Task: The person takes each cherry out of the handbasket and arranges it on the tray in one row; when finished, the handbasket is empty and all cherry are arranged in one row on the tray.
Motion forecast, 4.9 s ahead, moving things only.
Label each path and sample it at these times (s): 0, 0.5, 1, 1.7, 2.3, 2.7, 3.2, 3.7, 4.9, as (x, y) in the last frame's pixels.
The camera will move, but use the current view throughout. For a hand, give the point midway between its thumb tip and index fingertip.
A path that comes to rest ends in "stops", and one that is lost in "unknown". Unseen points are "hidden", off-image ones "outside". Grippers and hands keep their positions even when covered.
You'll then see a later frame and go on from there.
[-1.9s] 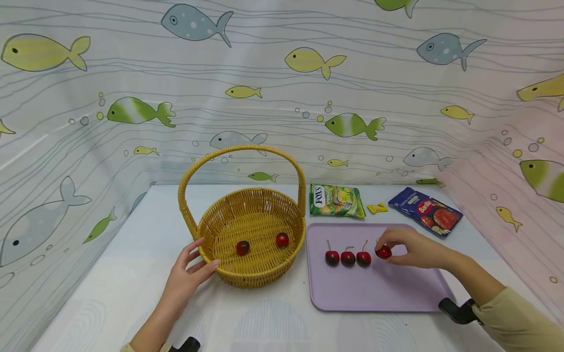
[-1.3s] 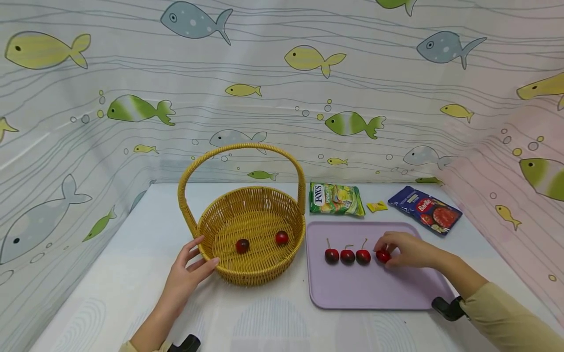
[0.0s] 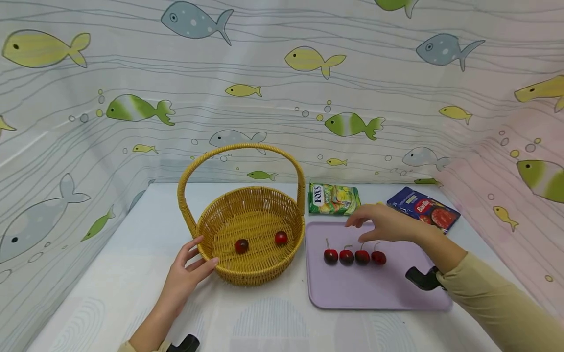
dark red cherry: (241, 246) (241, 246) (241, 246) (241, 246) (241, 246) (240, 246) (238, 234) (259, 225) (350, 232)
right hand: (348, 237) (311, 234) (282, 236) (244, 232) (232, 237) (237, 249) (233, 239) (251, 232) (342, 239)

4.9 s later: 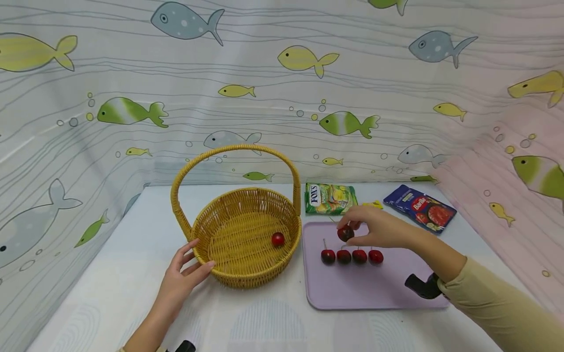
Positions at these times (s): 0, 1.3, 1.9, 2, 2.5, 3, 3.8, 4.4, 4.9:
dark red cherry: (345, 233) (392, 256) stops
bright red cherry: (278, 240) (278, 240) (278, 240) (278, 240) (278, 240) (278, 240) (278, 240) (260, 245) (240, 244)
right hand: (338, 240) (385, 260) (388, 246) (384, 241) (348, 225) (300, 217) (241, 214) (235, 232) (231, 239)

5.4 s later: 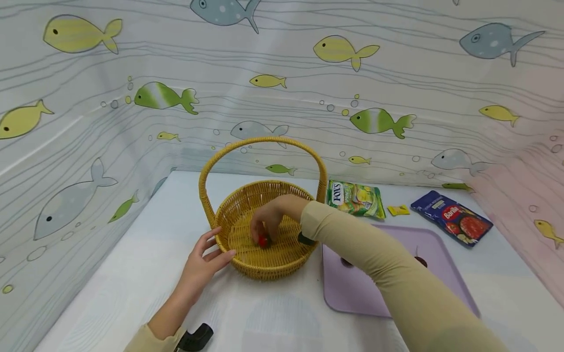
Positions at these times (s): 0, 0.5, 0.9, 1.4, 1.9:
bright red cherry: (264, 241) (257, 232) (270, 224) (314, 229) (359, 244)
right hand: (261, 244) (253, 237) (264, 228) (308, 235) (353, 250)

